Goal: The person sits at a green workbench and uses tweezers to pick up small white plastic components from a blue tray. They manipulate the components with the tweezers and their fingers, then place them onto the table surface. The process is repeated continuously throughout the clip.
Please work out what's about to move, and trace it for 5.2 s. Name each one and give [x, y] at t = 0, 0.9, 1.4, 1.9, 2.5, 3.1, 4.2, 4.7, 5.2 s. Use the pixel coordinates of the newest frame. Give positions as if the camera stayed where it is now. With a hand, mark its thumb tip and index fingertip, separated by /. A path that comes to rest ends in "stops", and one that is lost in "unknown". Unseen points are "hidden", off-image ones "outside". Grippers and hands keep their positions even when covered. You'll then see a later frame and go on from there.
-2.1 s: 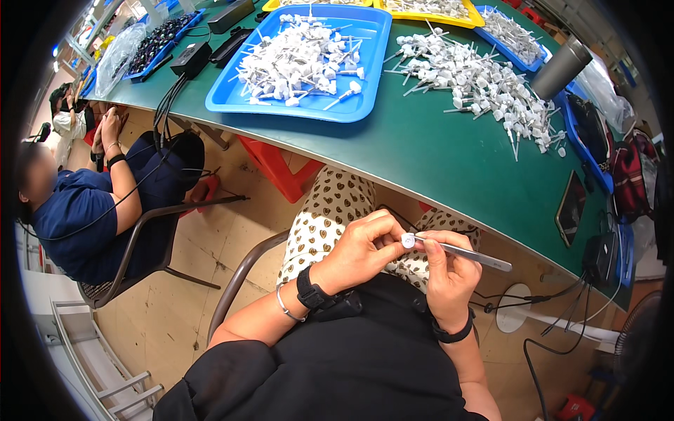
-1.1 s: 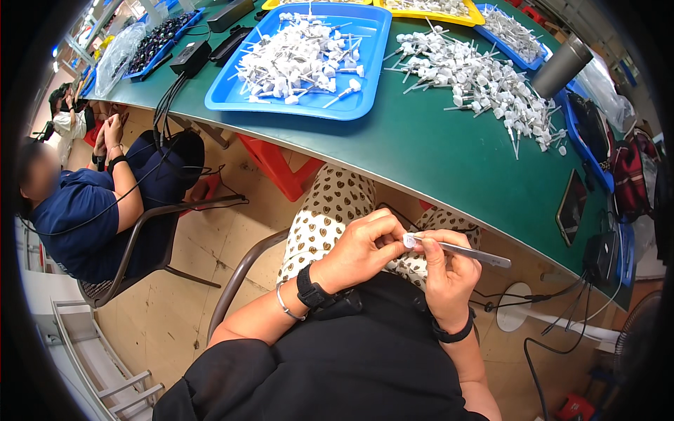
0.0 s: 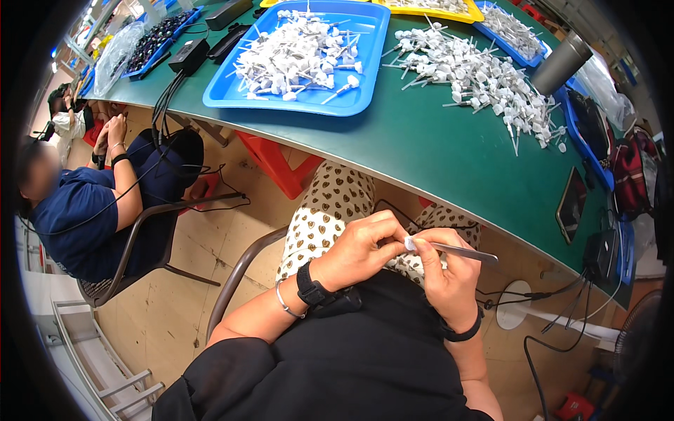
metal tweezers: [458, 250] [467, 249] [469, 250] [467, 244] [448, 229] [425, 226] [510, 240] [504, 238] [510, 235]
small white plastic component: [409, 243] [408, 235] [407, 235] [408, 244] [404, 218] [406, 220] [432, 150] [417, 159] hidden
left hand: [407, 246]/[404, 242] [407, 240]/[404, 237] [407, 240]/[403, 237] [408, 245]/[405, 241] [405, 235]/[409, 205] [400, 231]/[408, 218] [428, 168]/[436, 113] [416, 176]/[417, 122] [403, 71]/[400, 47]
right hand: [417, 240]/[420, 240] [425, 236]/[424, 231] [429, 236]/[429, 231] [425, 238]/[425, 237] [427, 230]/[416, 228] [407, 236]/[397, 242] [510, 241]/[480, 225] [486, 237]/[481, 217] [494, 232]/[488, 219]

